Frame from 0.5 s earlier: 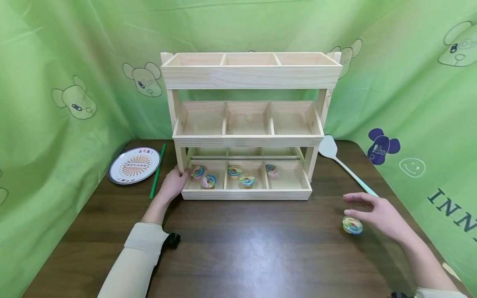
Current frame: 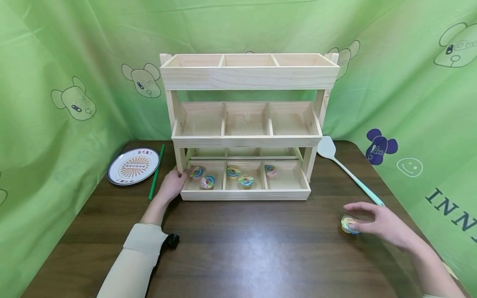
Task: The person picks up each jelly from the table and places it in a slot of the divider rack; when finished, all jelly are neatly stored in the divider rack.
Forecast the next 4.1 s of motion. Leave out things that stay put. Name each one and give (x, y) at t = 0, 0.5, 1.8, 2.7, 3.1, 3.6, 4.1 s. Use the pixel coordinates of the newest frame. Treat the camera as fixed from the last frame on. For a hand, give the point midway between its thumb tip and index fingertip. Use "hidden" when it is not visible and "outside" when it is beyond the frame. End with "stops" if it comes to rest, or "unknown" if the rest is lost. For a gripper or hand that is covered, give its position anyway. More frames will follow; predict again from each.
small colorful jelly cup: (350, 224) (351, 224) (337, 208) (316, 190) (305, 183) (294, 180) (289, 180)
right hand: (352, 218) (352, 224) (340, 209) (318, 191) (308, 184) (297, 181) (291, 181)

